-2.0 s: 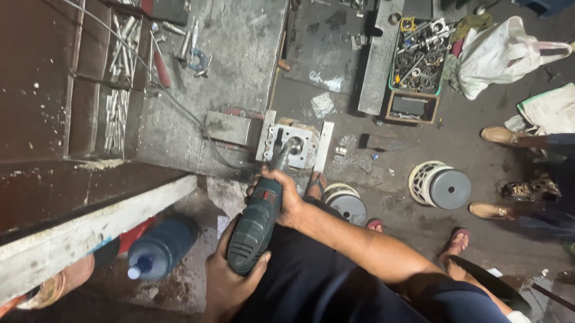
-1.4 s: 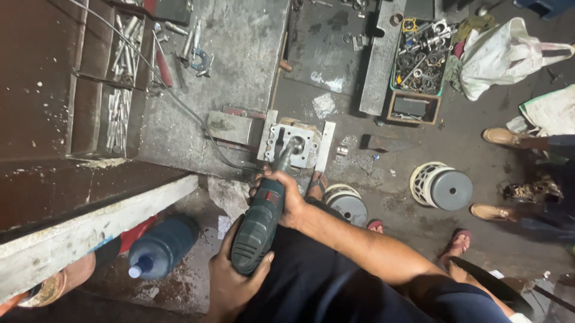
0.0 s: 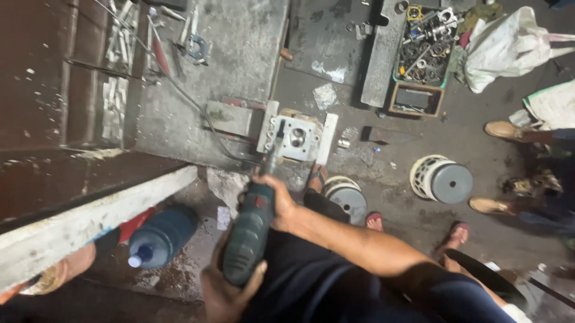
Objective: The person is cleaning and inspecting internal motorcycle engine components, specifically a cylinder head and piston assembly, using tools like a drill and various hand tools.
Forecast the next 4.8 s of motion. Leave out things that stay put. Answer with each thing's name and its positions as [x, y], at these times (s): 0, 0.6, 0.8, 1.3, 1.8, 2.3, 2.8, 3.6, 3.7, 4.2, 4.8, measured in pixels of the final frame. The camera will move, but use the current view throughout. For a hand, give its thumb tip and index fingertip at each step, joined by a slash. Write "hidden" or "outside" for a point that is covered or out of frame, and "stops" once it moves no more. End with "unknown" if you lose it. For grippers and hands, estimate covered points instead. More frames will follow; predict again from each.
dark green corded electric drill: [252, 224] [262, 219] [256, 210] [268, 151] [265, 137] [266, 161] [304, 106] [260, 219] [262, 219] [257, 213] [256, 215]
left hand: [264, 265]/[231, 226] [271, 257]/[246, 218] [260, 250]/[243, 220] [270, 184]/[262, 149] [271, 155]/[268, 136] [271, 193]/[280, 151] [338, 115]/[310, 94] [265, 257]/[241, 212] [267, 259]/[243, 213] [262, 255]/[240, 209] [257, 252]/[240, 210]
right hand: [257, 178]/[248, 187] [271, 175]/[263, 180] [270, 166]/[258, 178] [297, 123]/[253, 130] [298, 120]/[251, 121] [302, 134]/[251, 139] [332, 120]/[279, 113] [271, 176]/[266, 176] [273, 176]/[267, 180] [271, 172]/[265, 177] [271, 169]/[260, 176]

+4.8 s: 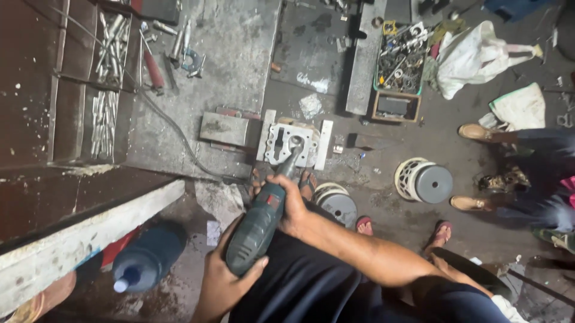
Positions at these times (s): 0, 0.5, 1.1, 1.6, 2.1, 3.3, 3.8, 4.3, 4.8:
dark green corded electric drill: [259, 222] [253, 218] [271, 213] [280, 214] [295, 213] [320, 163] [281, 226] [282, 223] [277, 224]
left hand: [264, 257]/[245, 216] [255, 254]/[246, 224] [281, 254]/[251, 219] [284, 253]/[252, 236] [305, 248]/[274, 223] [345, 197]/[331, 156] [304, 264]/[268, 225] [300, 264]/[264, 219] [294, 262]/[258, 215]
right hand: [271, 175]/[259, 183] [268, 173]/[260, 182] [282, 163]/[276, 172] [286, 159]/[281, 170] [294, 159]/[287, 171] [317, 128]/[294, 142] [282, 180]/[272, 191] [284, 178]/[273, 188] [279, 176]/[268, 188]

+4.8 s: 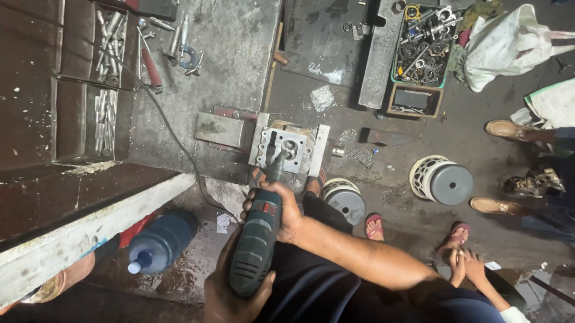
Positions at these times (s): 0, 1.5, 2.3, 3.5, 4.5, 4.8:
dark green corded electric drill: [258, 233] [272, 239] [274, 241] [251, 225] [291, 188] [228, 181]
left hand: [271, 275]/[237, 225] [291, 278]/[252, 234] [292, 286]/[253, 242] [259, 265]/[238, 226] [303, 221]/[306, 189] [224, 212]/[216, 183]
right hand: [265, 182]/[254, 194] [275, 185]/[263, 200] [269, 189]/[260, 201] [265, 172]/[255, 193] [292, 162]/[264, 169] [282, 144]/[227, 158]

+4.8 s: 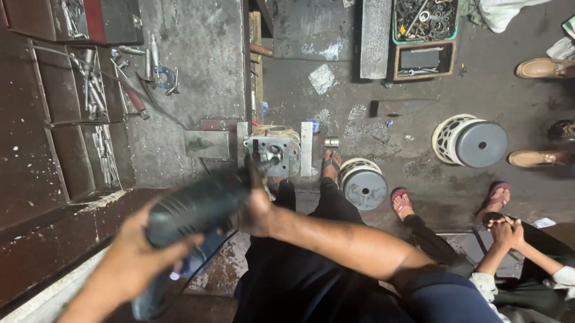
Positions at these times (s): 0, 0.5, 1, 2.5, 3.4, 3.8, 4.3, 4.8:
dark green corded electric drill: [203, 206] [246, 142] [251, 242] [296, 237] [302, 256] [286, 249] [270, 252] [311, 252]
left hand: [197, 242]/[188, 212] [283, 159]/[264, 136] [255, 289]/[240, 241] [328, 263]/[284, 246] [323, 276]/[294, 260] [293, 267]/[288, 253] [278, 302]/[246, 282] [326, 275]/[308, 262]
right hand: [255, 155]/[205, 179] [290, 132]/[233, 153] [271, 178]/[236, 208] [273, 195]/[276, 209] [279, 224]/[287, 229] [261, 213]/[272, 225] [264, 198]/[261, 215] [290, 219]/[289, 225]

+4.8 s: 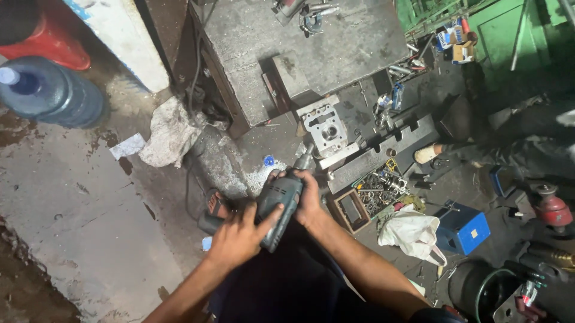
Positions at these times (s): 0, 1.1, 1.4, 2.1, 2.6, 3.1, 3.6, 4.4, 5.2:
dark green corded electric drill: [279, 205] [232, 162] [250, 192] [280, 209] [304, 201] [261, 129] [239, 180] [256, 196] [233, 153]
left hand: [259, 233]/[282, 206] [217, 161]/[225, 166] [232, 194]/[251, 196] [275, 244]/[271, 209] [290, 232]/[307, 196] [273, 151]/[264, 126] [230, 197]/[230, 188] [238, 203]/[259, 207] [220, 155]/[219, 154]
right hand: [298, 171]/[284, 175] [272, 140]/[254, 146] [273, 157]/[258, 162] [291, 175]/[281, 178] [318, 166]/[300, 170] [289, 127]/[261, 129] [276, 143]/[261, 150] [275, 157]/[275, 161] [279, 128]/[259, 133]

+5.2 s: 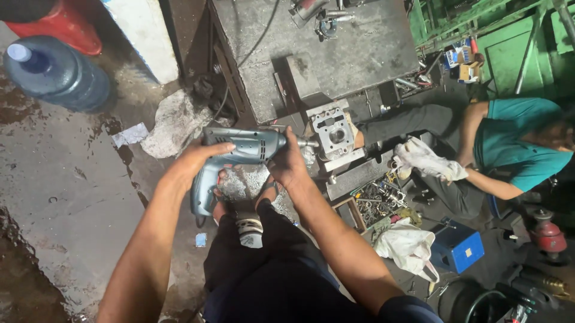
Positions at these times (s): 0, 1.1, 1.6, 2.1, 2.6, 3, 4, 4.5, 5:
dark green corded electric drill: [243, 147] [287, 208] [303, 178] [248, 171] [263, 195] [268, 200] [317, 159] [387, 120] [344, 171]
left hand: [231, 147]/[230, 146] [265, 239]/[287, 215] [291, 210]/[299, 158] [234, 180]/[242, 185] [254, 211]/[264, 206] [265, 229]/[256, 192] [340, 187]/[336, 147] [423, 140]/[419, 132] [350, 205]/[357, 158]
right hand: [290, 127]/[269, 130] [300, 170]/[296, 175] [326, 145]/[307, 151] [283, 138]/[262, 143] [283, 159]/[273, 164] [292, 159]/[284, 170] [337, 133]/[317, 135] [346, 131]/[331, 115] [353, 142]/[339, 143]

